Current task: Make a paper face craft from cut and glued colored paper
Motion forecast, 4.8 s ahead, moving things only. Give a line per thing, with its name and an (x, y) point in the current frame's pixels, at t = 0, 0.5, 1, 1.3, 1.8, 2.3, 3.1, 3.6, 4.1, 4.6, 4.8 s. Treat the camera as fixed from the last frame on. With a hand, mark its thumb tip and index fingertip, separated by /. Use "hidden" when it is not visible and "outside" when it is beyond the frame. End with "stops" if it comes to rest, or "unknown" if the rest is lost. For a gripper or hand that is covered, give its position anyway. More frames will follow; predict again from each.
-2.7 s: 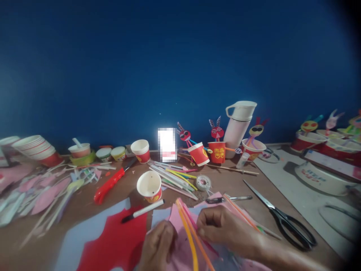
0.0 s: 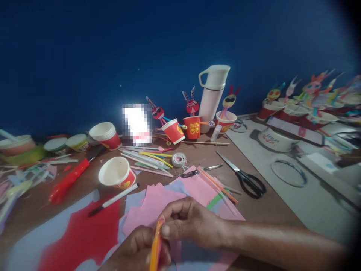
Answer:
bunch of yellow, orange and pink straws: (156, 247) (155, 222) (153, 222) (154, 231) (146, 162) stops
clear straw packet with green stripe: (214, 189) (214, 189) (214, 189) (214, 189) (214, 189) (214, 189) (183, 209) (151, 228) (156, 236) (205, 182) (212, 184)
right hand: (160, 234)/(159, 229) (162, 243)/(171, 238) (161, 238)/(165, 231) (161, 233)/(166, 233) (147, 157)/(150, 155) (215, 172)/(214, 177) (183, 208)/(187, 209) (155, 235)/(158, 228) (156, 240)/(165, 233) (201, 172)/(206, 179) (213, 169)/(217, 177)

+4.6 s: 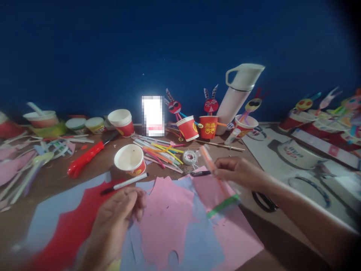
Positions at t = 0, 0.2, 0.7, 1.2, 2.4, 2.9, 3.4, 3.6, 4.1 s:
clear straw packet with green stripe: (217, 184) (222, 187) stops
red cut paper sheet: (79, 222) (79, 222) (79, 222) (79, 222) (91, 228) (17, 240) (142, 262) (164, 261) (158, 254)
pink cut paper sheet: (165, 218) (165, 218) (165, 218) (174, 226) (173, 192) stops
left hand: (138, 192)/(142, 197) (125, 191)/(127, 199) (126, 213)/(130, 212) (131, 219)/(134, 218) (86, 194)/(79, 199) (29, 184)/(21, 187) (95, 212)/(85, 215) (151, 201)/(143, 207) (146, 201)/(137, 208)
right hand: (214, 173)/(218, 181) (226, 172)/(228, 181) (209, 195)/(208, 195) (195, 237)/(186, 235) (197, 235)/(199, 246) (204, 237)/(198, 248) (193, 239)/(186, 236) (202, 224)/(195, 230) (200, 201)/(194, 199)

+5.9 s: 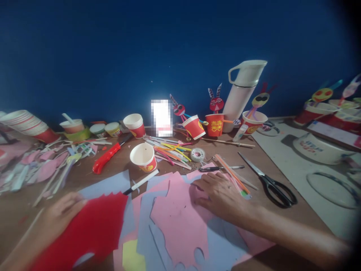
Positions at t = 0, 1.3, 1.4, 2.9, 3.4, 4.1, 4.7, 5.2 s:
red cut paper sheet: (86, 230) (94, 226) stops
pink cut paper sheet: (180, 220) (199, 171) (197, 197) hidden hidden hidden hidden hidden
light blue cut paper sheet: (217, 237) (217, 237) (217, 237) (169, 214) (180, 212) (186, 220) (193, 217) (193, 217)
left hand: (87, 197)/(84, 201) (161, 200)/(162, 187) (159, 198)/(161, 187) (132, 193)/(129, 180) (157, 188)/(153, 179) (165, 195)/(165, 184) (178, 230)/(185, 218) (202, 158)/(198, 148)
right hand: (198, 198)/(196, 192) (224, 168)/(228, 178) (222, 182)/(229, 189) (212, 190)/(212, 192) (210, 195)/(211, 198) (215, 244)/(209, 237) (211, 242)/(209, 238) (212, 238)/(213, 237)

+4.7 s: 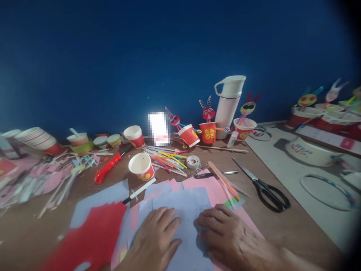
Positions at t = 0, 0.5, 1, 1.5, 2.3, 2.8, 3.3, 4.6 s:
small tape roll: (193, 161) (193, 161) (183, 199) (195, 246) (196, 247) (196, 247) (195, 247) (192, 246)
left hand: (173, 237)/(181, 224) (197, 165)/(193, 156) (184, 205)/(186, 182) (186, 256)/(200, 229) (187, 254)/(201, 229) (185, 256)/(203, 231) (181, 258)/(198, 227) (187, 257)/(196, 230)
right hand: (206, 249)/(204, 244) (207, 245)/(208, 243) (211, 237)/(201, 230) (214, 233)/(201, 221) (214, 229)/(201, 220) (213, 258)/(204, 248) (210, 252)/(205, 249) (221, 206)/(215, 204)

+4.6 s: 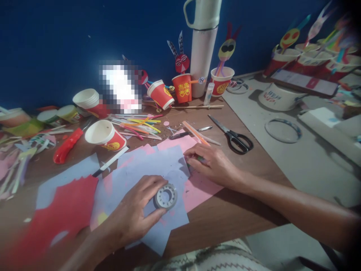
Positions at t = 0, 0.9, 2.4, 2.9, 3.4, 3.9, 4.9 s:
left hand: (160, 206)/(168, 184) (163, 206)/(170, 185) (167, 204)/(172, 181) (167, 202)/(173, 183) (168, 204)/(173, 183) stops
right hand: (190, 159)/(185, 159) (183, 166)/(176, 159) (188, 161)/(179, 154) (240, 130)/(234, 132) (218, 135)/(215, 138) (216, 138)/(213, 139) (219, 140)/(215, 140)

